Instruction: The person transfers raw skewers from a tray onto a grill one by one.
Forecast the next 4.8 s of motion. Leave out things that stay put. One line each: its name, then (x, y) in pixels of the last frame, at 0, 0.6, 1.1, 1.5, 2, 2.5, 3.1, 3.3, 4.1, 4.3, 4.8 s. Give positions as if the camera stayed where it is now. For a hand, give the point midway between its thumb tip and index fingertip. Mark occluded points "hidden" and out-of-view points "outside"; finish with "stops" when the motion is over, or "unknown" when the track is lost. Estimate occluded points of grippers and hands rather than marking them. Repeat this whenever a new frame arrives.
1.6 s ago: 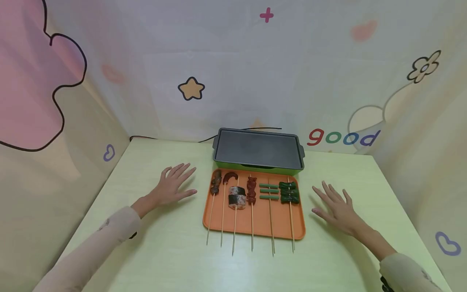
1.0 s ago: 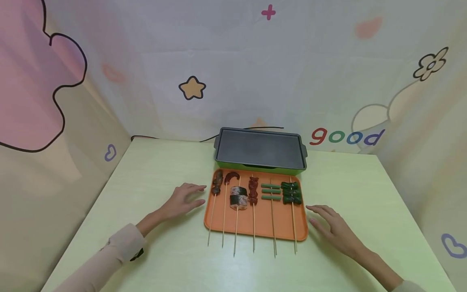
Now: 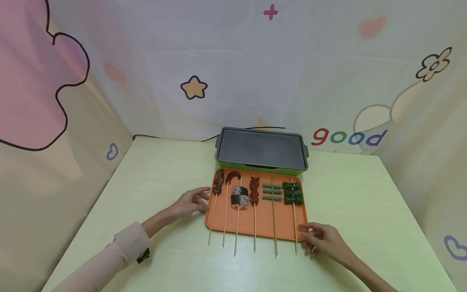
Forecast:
green pepper skewer: (293, 195) (293, 195) (294, 194) (294, 195) (294, 193) (286, 184) (287, 168) (288, 165) (298, 151) (298, 150) (294, 150)
left hand: (214, 194) (214, 195) (214, 194) (214, 194) (214, 194) (214, 190) (217, 178) stops
right hand: (297, 225) (294, 232) (297, 232) (302, 234) (306, 235) (302, 229) (298, 213) (296, 208) (297, 188) (297, 185) (294, 181)

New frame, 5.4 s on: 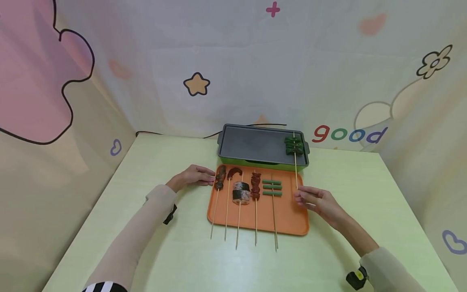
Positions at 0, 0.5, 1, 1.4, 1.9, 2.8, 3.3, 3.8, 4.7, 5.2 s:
green bean skewer: (272, 190) (272, 190) (272, 190) (272, 190) (273, 189) (270, 177) (267, 161) (275, 145) stops
right hand: (297, 188) (292, 212) (283, 225) (278, 229) (279, 228) (285, 224) (277, 208) (276, 187) (276, 175) (276, 177)

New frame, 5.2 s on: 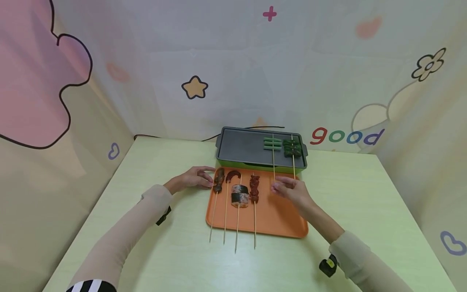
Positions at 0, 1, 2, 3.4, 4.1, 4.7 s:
red meat skewer: (254, 190) (254, 190) (255, 189) (255, 175) (257, 154) (256, 147)
right hand: (275, 179) (266, 226) (264, 227) (264, 223) (257, 195) (255, 182)

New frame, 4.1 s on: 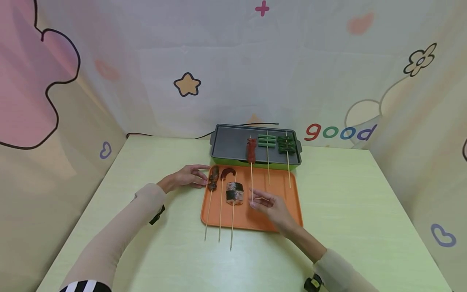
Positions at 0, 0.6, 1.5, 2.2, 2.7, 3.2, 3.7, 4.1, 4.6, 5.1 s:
left hand: (213, 173) (212, 173) (212, 173) (213, 173) (209, 185) (207, 208) (212, 214) (214, 216) stops
right hand: (252, 193) (249, 180) (258, 190) (301, 192) (297, 188) stops

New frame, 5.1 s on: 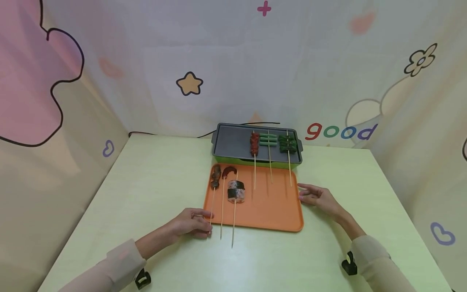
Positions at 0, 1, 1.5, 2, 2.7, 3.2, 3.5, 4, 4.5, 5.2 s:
brown meat skewer: (215, 178) (191, 157) (203, 135) (221, 136) stops
left hand: (217, 217) (201, 202) (210, 181) (219, 171) (219, 168) (215, 173) (217, 199) (223, 221) stops

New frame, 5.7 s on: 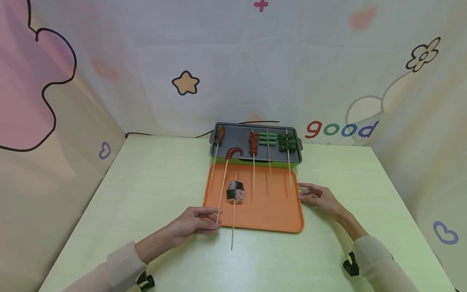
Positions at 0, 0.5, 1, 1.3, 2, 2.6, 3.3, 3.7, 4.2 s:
curved red tentacle skewer: (232, 152) (235, 128) (233, 129) stops
left hand: (222, 213) (228, 183) (231, 164) (228, 163) (224, 165) (226, 214) (236, 229) (237, 223) (236, 223)

